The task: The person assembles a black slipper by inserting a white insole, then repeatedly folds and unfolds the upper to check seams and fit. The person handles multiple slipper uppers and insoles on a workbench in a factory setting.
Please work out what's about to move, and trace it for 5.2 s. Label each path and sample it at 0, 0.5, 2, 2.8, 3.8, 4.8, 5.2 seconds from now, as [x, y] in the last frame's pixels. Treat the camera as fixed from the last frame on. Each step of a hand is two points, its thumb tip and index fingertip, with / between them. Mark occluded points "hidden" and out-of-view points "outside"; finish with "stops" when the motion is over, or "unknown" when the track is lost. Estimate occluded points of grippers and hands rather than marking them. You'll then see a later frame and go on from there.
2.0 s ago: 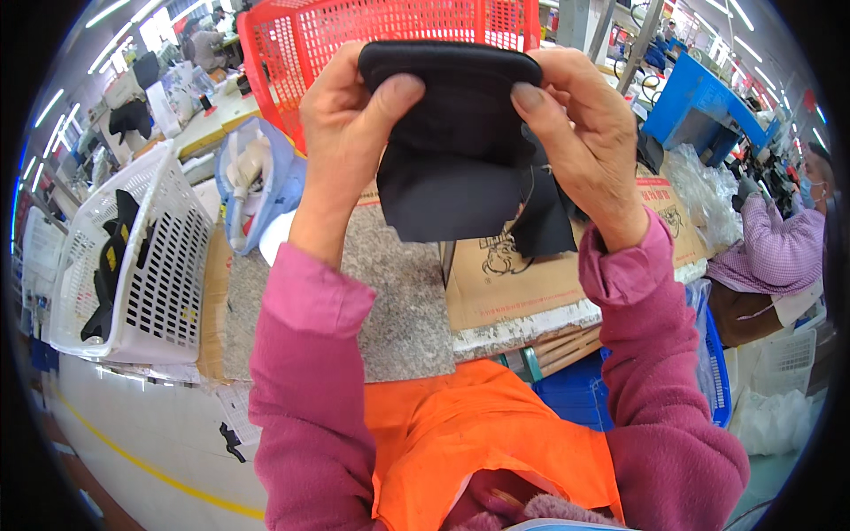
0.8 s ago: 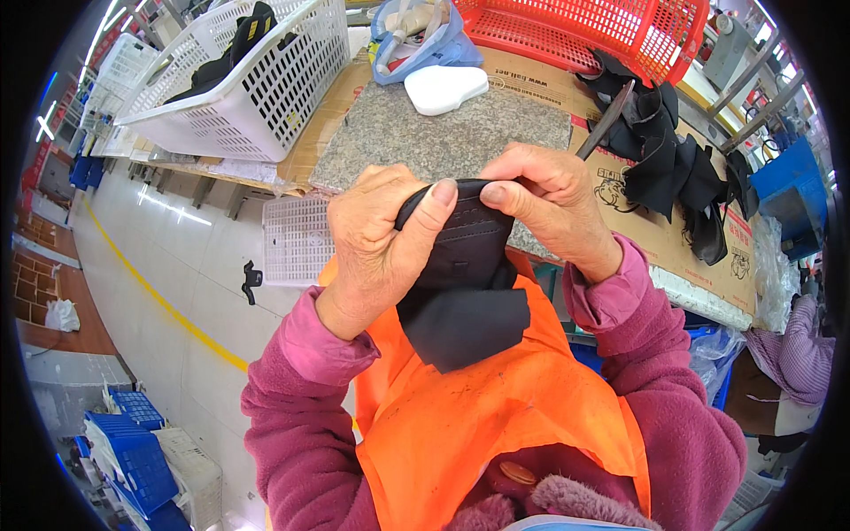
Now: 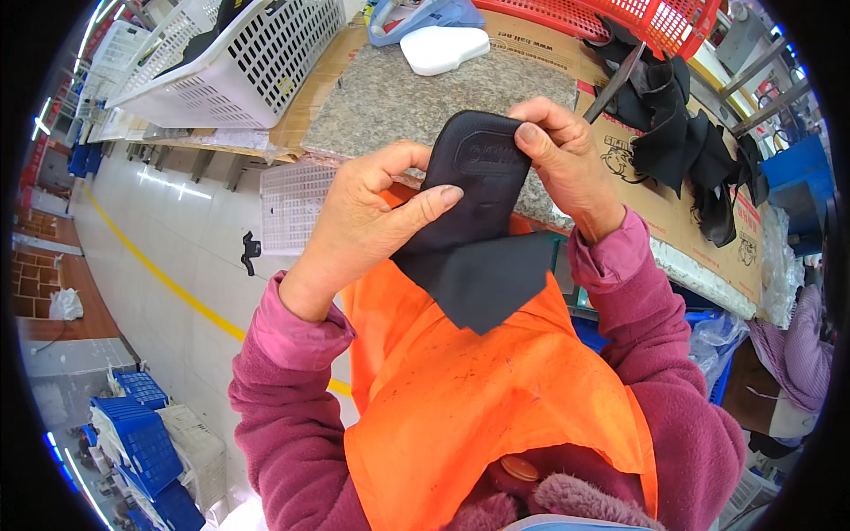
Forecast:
black slipper upper with yellow label: [471, 223] [459, 196] [491, 234] [473, 268] [466, 250] [483, 234] [480, 219]
left hand: [458, 196]/[451, 178] [420, 218]/[426, 177] [392, 252]/[423, 183] [442, 304]/[442, 296] [412, 364]/[449, 314] [471, 211]/[432, 197] [461, 203]/[416, 201]
right hand: [511, 129]/[497, 124] [521, 224]/[517, 209] [584, 215]/[581, 196] [558, 274]/[557, 277] [514, 278]/[511, 286] [528, 217]/[531, 176] [528, 190]/[523, 192]

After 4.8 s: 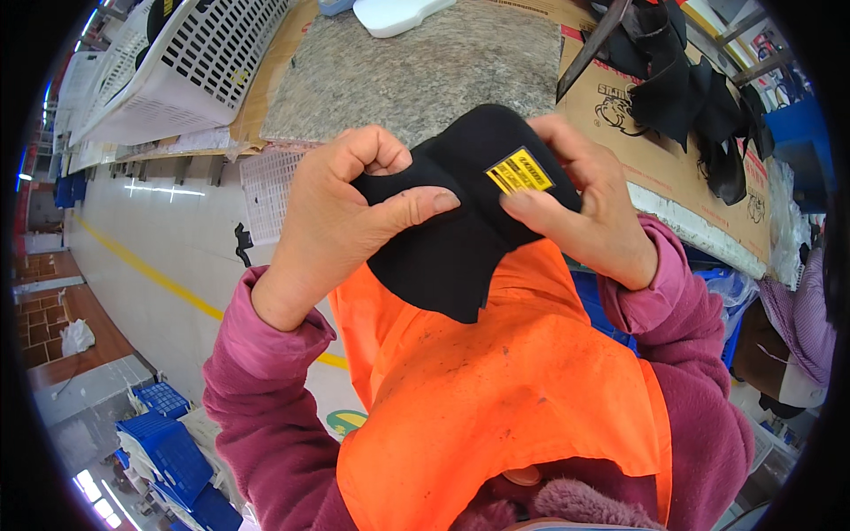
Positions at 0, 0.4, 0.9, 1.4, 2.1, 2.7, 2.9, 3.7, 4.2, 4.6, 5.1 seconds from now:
black slipper upper with yellow label: [458, 219] [454, 200] [453, 167] [442, 166] [444, 188] [446, 199] [449, 244] [440, 279] [437, 275] [449, 261] [476, 269]
left hand: [441, 193]/[392, 182] [430, 183]/[377, 187] [410, 172]/[308, 83] [236, 192]/[197, 158] [429, 284]/[455, 264] [409, 267]/[433, 261] [377, 242]/[400, 240] [373, 255]/[401, 233] [373, 254]/[413, 203] [311, 199]/[334, 182] [455, 280]/[426, 298]
right hand: [511, 195]/[513, 141] [508, 160]/[504, 163] [509, 127]/[509, 135] [526, 116]/[517, 122] [499, 151]/[492, 154] [482, 144]/[477, 132] [496, 179]/[483, 106] [496, 230]/[482, 205] [492, 221]/[490, 207] [508, 206]/[509, 195] [502, 218]/[500, 209]

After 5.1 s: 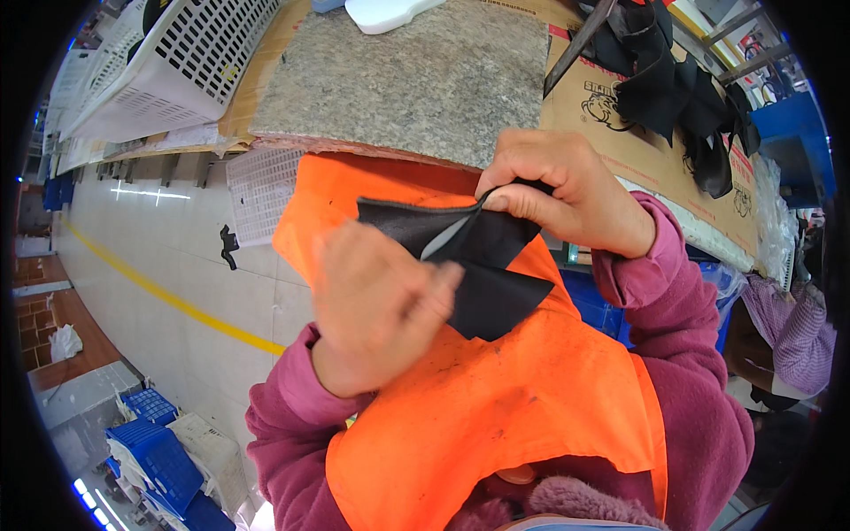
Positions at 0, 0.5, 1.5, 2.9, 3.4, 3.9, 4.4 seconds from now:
black slipper upper with yellow label: [467, 255] [452, 257] [457, 274] [442, 263] [444, 270] [436, 275] [433, 270]
left hand: [447, 266]/[418, 283] [370, 210]/[356, 186] [433, 220]/[428, 220] [394, 222]/[395, 196] [399, 245]/[420, 211] [419, 237]/[435, 227] [425, 223]/[435, 213]
right hand: [493, 204]/[490, 196] [495, 213]/[492, 197] [485, 236]/[480, 209] [496, 208]/[489, 196] [493, 215]/[489, 206] [488, 222]/[486, 209] [473, 222]/[472, 199]

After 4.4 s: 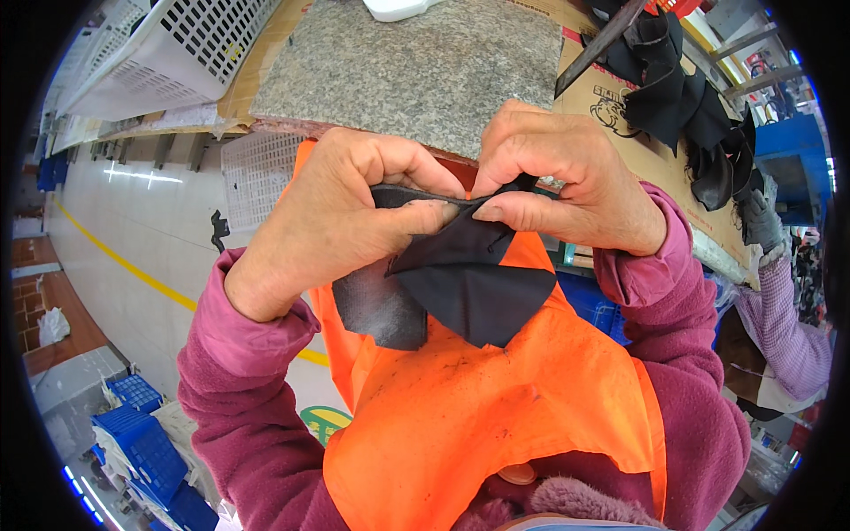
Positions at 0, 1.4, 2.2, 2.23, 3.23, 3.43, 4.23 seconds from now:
black slipper upper with yellow label: [445, 265] [448, 214] [442, 220] [443, 220] [436, 194] [432, 204] [453, 235]
left hand: [439, 216]/[450, 206] [435, 165]/[436, 150] [410, 168]/[411, 163] [411, 170]/[412, 166] [404, 176]/[406, 162] [396, 185]/[401, 168] [430, 186]/[428, 173]
right hand: [488, 218]/[490, 195] [455, 270]/[472, 189] [501, 231]/[506, 220] [496, 235]/[501, 228] [441, 261]/[430, 236] [449, 311]/[428, 279] [466, 174]/[452, 146]

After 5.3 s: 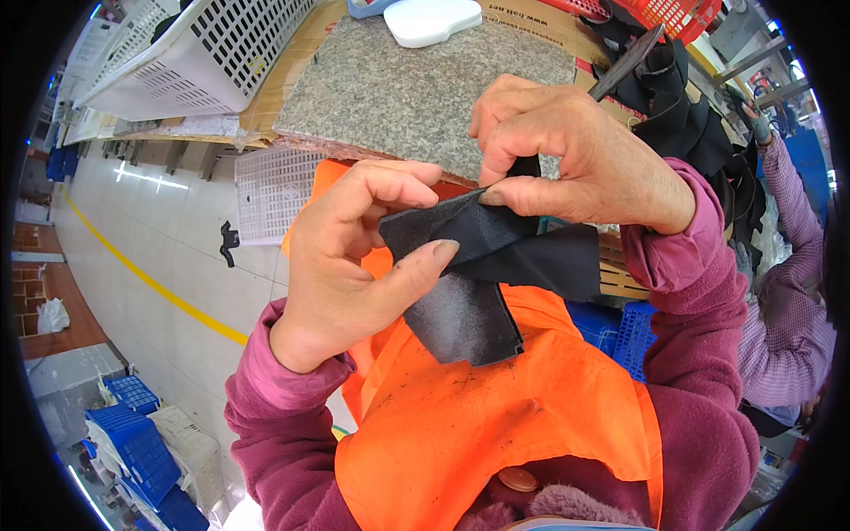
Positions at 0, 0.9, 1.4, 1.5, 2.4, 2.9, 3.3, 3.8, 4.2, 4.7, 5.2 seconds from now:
black slipper upper with yellow label: [475, 255] [477, 259] [454, 250] [453, 251] [445, 266] [444, 269] [444, 271] [439, 268] [439, 278] [450, 333] [469, 330]
left hand: [447, 255]/[434, 188] [438, 226]/[417, 224] [421, 228]/[407, 230] [418, 230]/[404, 231] [390, 202]/[358, 155] [408, 239]/[411, 209] [403, 230]/[406, 227] [408, 211]/[409, 212] [414, 227]/[403, 234] [398, 288]/[394, 260] [451, 272]/[440, 263]
right hand: [498, 199]/[507, 181] [494, 203]/[489, 180] [475, 210]/[454, 181] [468, 214]/[456, 194] [467, 224]/[478, 223] [471, 224]/[480, 224] [472, 229]/[478, 227] [451, 231]/[467, 229] [466, 220]/[463, 217] [506, 262]/[495, 245] [512, 254]/[500, 232]

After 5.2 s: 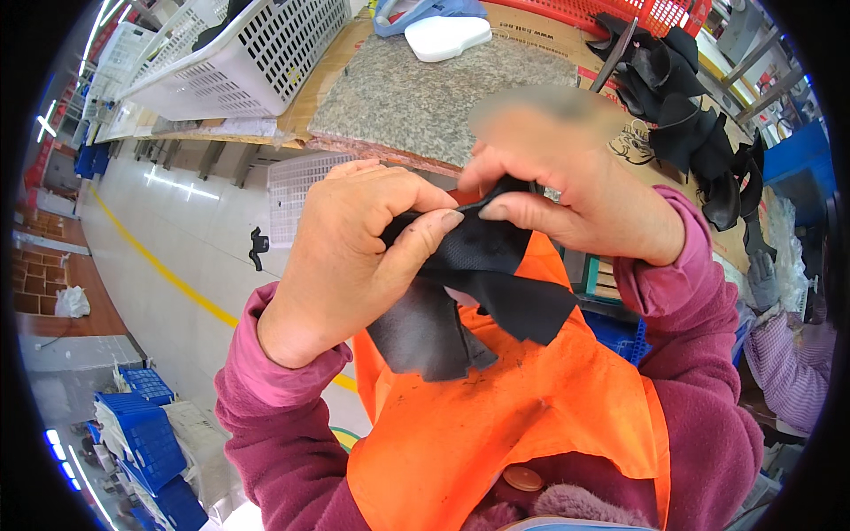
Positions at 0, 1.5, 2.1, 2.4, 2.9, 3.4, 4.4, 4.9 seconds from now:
black slipper upper with yellow label: [462, 272] [451, 255] [443, 128] [441, 157] [494, 177] [490, 203] [481, 216] [452, 231]
left hand: [447, 221]/[438, 213] [431, 202]/[422, 209] [378, 218]/[374, 181] [455, 217]/[449, 224] [469, 253]/[464, 239] [465, 252]/[472, 219] [448, 273]/[453, 245] [424, 293]/[427, 270]
right hand: [497, 205]/[486, 186] [481, 187]/[466, 162] [524, 96]/[513, 85] [497, 181]/[477, 167] [535, 194]/[532, 139] [506, 220]/[498, 195] [485, 360]/[469, 374] [439, 404]/[440, 422]

